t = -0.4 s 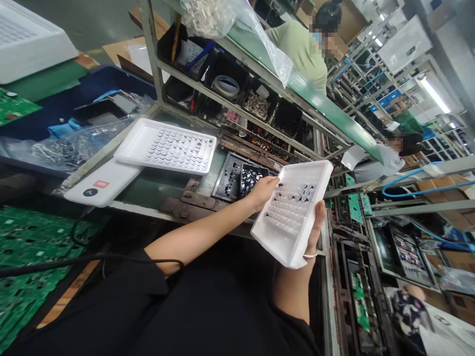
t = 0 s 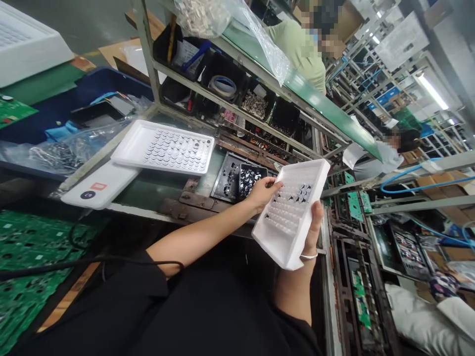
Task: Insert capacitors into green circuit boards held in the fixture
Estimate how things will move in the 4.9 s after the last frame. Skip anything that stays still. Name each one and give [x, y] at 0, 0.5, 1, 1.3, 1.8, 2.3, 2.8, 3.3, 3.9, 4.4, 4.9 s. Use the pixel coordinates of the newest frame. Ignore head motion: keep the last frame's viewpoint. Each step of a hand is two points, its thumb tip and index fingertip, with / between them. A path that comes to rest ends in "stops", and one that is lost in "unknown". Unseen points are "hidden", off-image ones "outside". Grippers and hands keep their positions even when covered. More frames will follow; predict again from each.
white plastic capacitor tray: [292, 212] [295, 209] [291, 209] [289, 210] [289, 207] [293, 208] [302, 202] [298, 207] [316, 213] [302, 212] [298, 209]
handful of small black capacitors: hidden hidden [273, 193] [263, 194] [263, 193] [264, 193] [263, 201] [267, 203] [255, 189] hidden hidden
left hand: [285, 183]/[281, 183] [282, 181]/[281, 185] [275, 185]/[277, 184] [280, 188]/[277, 189] [279, 189]/[279, 191] [271, 183]/[271, 187] [282, 202]/[275, 198] [272, 196]/[272, 201] [256, 177]/[260, 180] [269, 167]/[272, 163] [302, 189]/[307, 178]
right hand: [318, 200]/[299, 186] [322, 197]/[301, 183] [320, 195]/[296, 183] [318, 193]/[291, 185] [320, 194]/[290, 186] [324, 194]/[298, 184] [333, 194]/[309, 180] [328, 195]/[303, 187] [346, 204]/[325, 187] [333, 202]/[308, 190] [319, 197]/[299, 185]

